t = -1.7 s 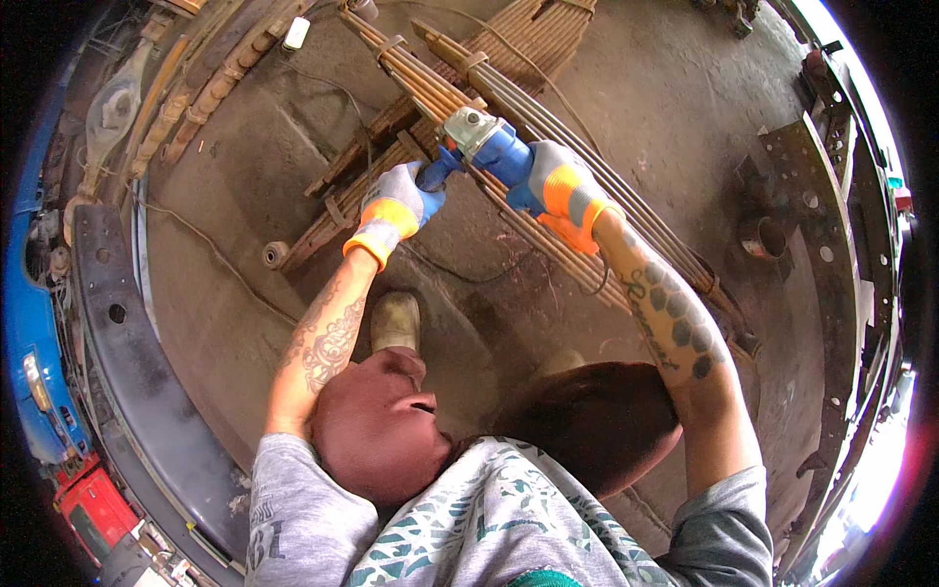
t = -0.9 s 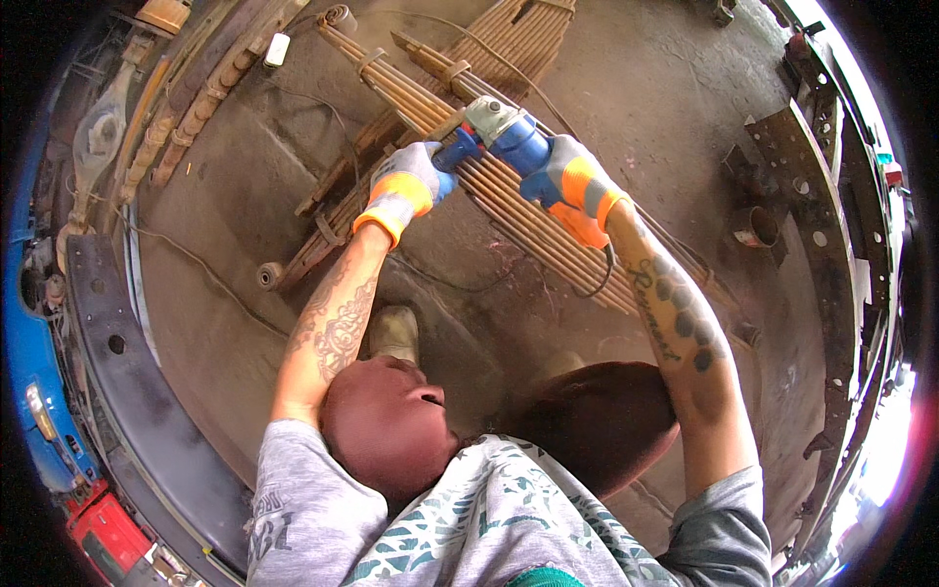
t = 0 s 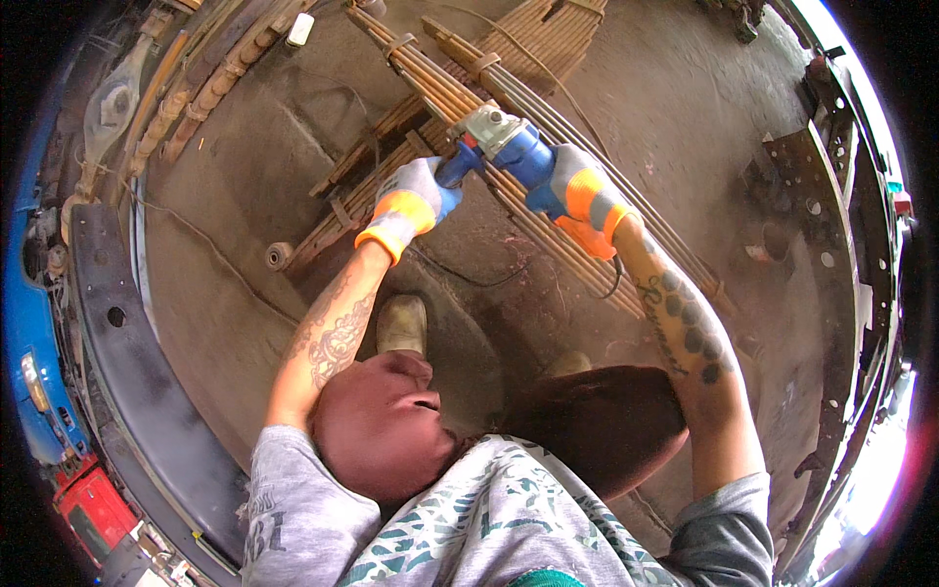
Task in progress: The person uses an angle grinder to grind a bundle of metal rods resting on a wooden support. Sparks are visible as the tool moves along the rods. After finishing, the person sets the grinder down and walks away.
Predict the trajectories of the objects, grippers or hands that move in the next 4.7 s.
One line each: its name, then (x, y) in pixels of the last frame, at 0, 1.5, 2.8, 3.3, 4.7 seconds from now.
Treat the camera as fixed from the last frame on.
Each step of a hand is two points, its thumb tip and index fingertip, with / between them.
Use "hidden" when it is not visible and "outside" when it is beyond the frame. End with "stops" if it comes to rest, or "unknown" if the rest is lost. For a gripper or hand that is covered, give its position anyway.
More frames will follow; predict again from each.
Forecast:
blue angle grinder: (509, 144) (474, 149) (510, 126) (498, 130) (543, 122)
left hand: (458, 184)/(447, 174) (425, 195)/(411, 186) (457, 164)/(456, 151) (450, 172)/(447, 159) (486, 152)/(482, 137)
right hand: (532, 195)/(542, 179) (495, 206)/(503, 182) (529, 178)/(538, 158) (521, 185)/(536, 157) (556, 173)/(570, 147)

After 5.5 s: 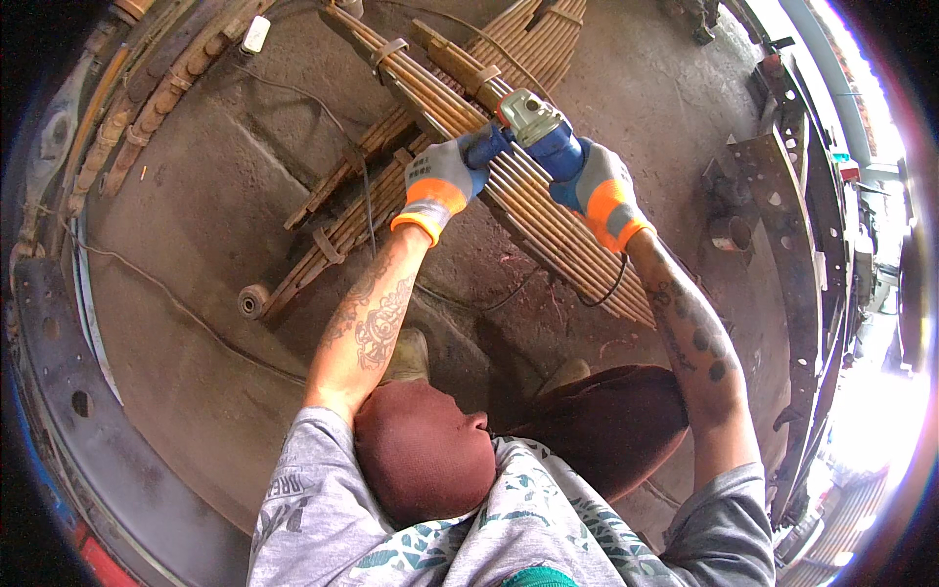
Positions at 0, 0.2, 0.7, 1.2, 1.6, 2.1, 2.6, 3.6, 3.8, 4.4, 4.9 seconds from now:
blue angle grinder: (541, 132) (549, 151) (539, 176) (530, 172) (556, 184) (563, 206) (561, 216) (583, 249) (574, 238) (556, 208) (546, 195)
left hand: (482, 163)/(476, 147) (491, 181)/(484, 162) (481, 208)/(474, 192) (484, 205)/(475, 199) (502, 216)/(494, 211) (510, 233)/(506, 228) (514, 242)/(510, 235) (541, 271)/(534, 262) (532, 264)/(522, 258) (513, 237)/(504, 234) (506, 226)/(493, 225)
right hand: (556, 185)/(566, 159) (565, 202)/(571, 177) (554, 230)/(564, 198) (551, 230)/(560, 197) (567, 240)/(576, 207) (571, 255)/(587, 224) (577, 267)/(593, 225) (599, 297)/(612, 261) (592, 289)/(604, 250) (575, 259)/(587, 219) (571, 245)/(581, 213)

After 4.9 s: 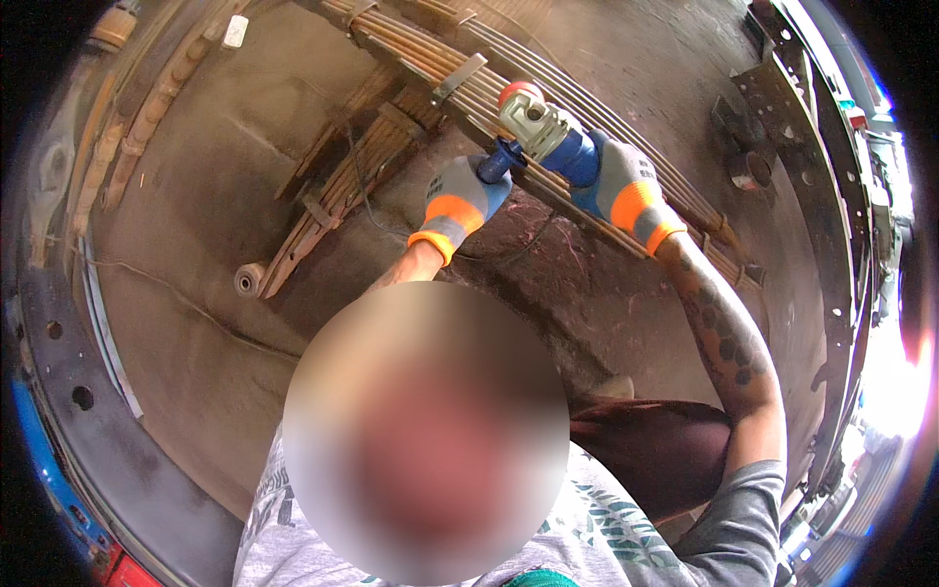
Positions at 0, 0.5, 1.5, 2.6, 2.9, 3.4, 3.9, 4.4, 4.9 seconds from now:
blue angle grinder: (546, 134) (576, 162) (604, 189) (590, 184) (580, 174) (549, 145) (518, 117) (659, 110) (669, 218)
left hand: (507, 171)/(493, 173) (538, 192)/(522, 195) (568, 214)/(554, 216) (556, 217)/(542, 214) (542, 210)/(528, 208) (517, 188)/(503, 185) (474, 163)/(465, 167) (589, 142)/(569, 127) (633, 246)/(618, 236)
right hand: (580, 183)/(587, 148) (606, 213)/(614, 175) (631, 234)/(643, 203) (627, 229)/(634, 200) (618, 221)/(624, 190) (593, 191)/(598, 155) (551, 157)/(553, 122) (659, 173)/(667, 143) (677, 263)/(692, 235)

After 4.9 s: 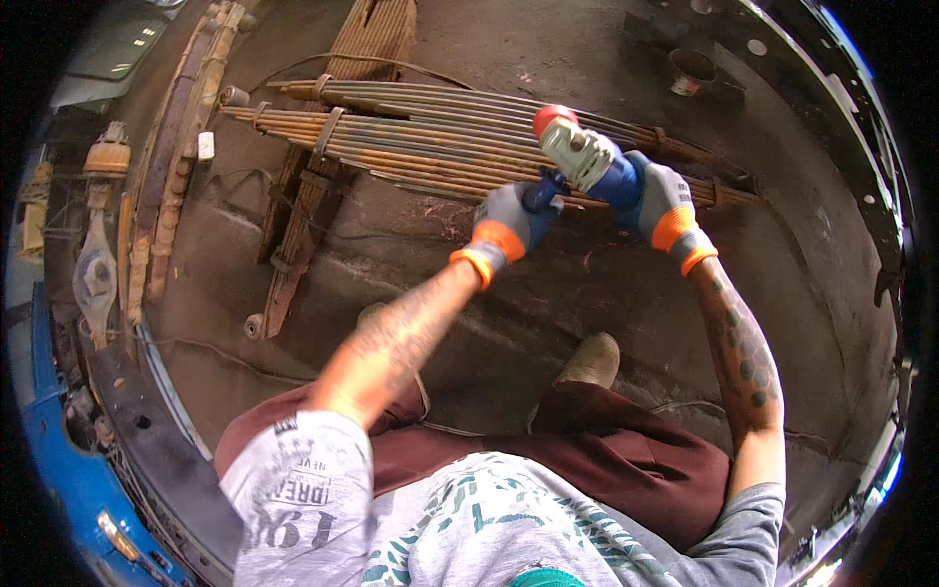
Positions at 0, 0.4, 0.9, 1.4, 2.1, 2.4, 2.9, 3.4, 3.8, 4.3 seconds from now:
blue angle grinder: (585, 158) (525, 166) (520, 156) (535, 146) (539, 137) (533, 137) (528, 137) (523, 128) (522, 128) (538, 128)
left hand: (556, 203)/(545, 200) (497, 212)/(484, 212) (501, 203)/(492, 200) (504, 193)/(496, 200) (505, 187)/(494, 197) (500, 190)/(489, 192) (498, 190)/(478, 194) (492, 181)/(474, 187) (497, 188)/(472, 190) (510, 184)/(494, 189)
right hand: (617, 201)/(621, 164) (562, 205)/(560, 170) (568, 195)/(565, 156) (575, 194)/(572, 155) (579, 186)/(575, 152) (572, 185)/(568, 152) (568, 179)/(562, 145) (566, 174)/(559, 144) (562, 171)/(558, 143) (583, 172)/(577, 140)

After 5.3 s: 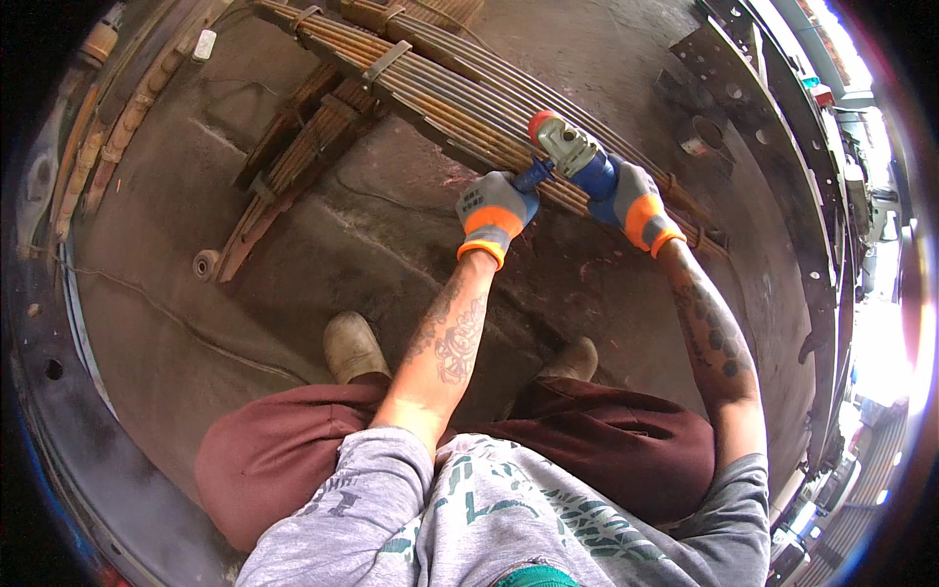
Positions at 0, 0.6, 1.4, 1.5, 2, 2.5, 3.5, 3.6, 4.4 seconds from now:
blue angle grinder: (574, 153) (571, 149) (559, 137) (561, 136) (587, 151) (585, 154) (570, 143) (572, 143) (555, 127)
left hand: (531, 182)/(516, 192) (532, 178)/(513, 188) (518, 174)/(497, 183) (523, 170)/(498, 178) (539, 181)/(524, 184) (541, 183)/(526, 185) (525, 181)/(499, 179) (526, 183)/(501, 179) (510, 174)/(478, 165)
right hand: (595, 204)/(597, 167) (595, 194)/(596, 167) (586, 186)/(586, 157) (590, 183)/(591, 157) (602, 197)/(603, 173) (604, 202)/(604, 175) (591, 190)/(584, 161) (592, 191)/(585, 161) (577, 169)/(574, 147)

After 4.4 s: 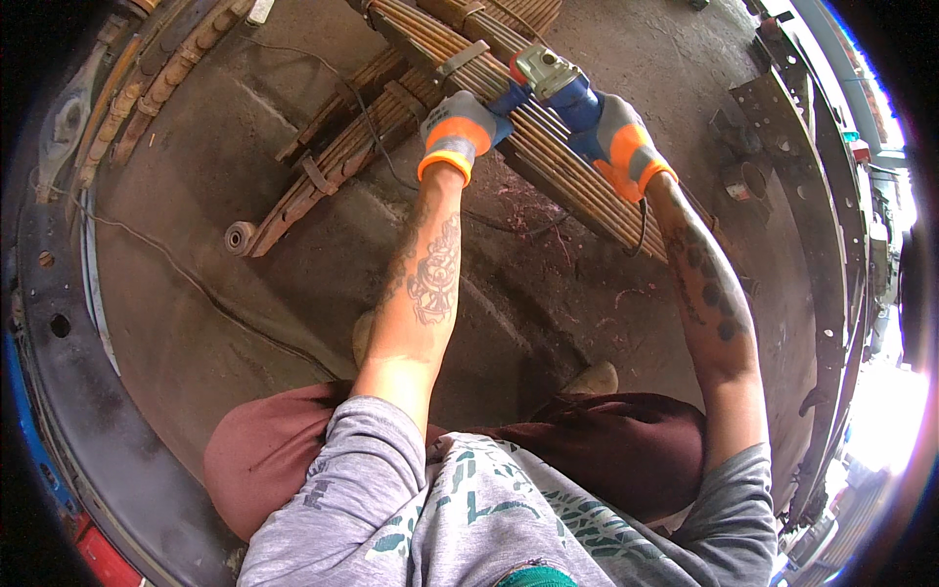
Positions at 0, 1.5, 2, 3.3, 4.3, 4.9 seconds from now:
blue angle grinder: (556, 84) (597, 164) (604, 166) (593, 152) stops
left hand: (505, 123)/(476, 115) (556, 200)/(549, 196) (553, 202)/(545, 192) (546, 189)/(534, 182) (543, 181)/(522, 181) (545, 180)/(526, 179)
right hand: (578, 128)/(578, 109) (613, 213)/(620, 181) (616, 219)/(624, 183) (608, 203)/(613, 169) stops

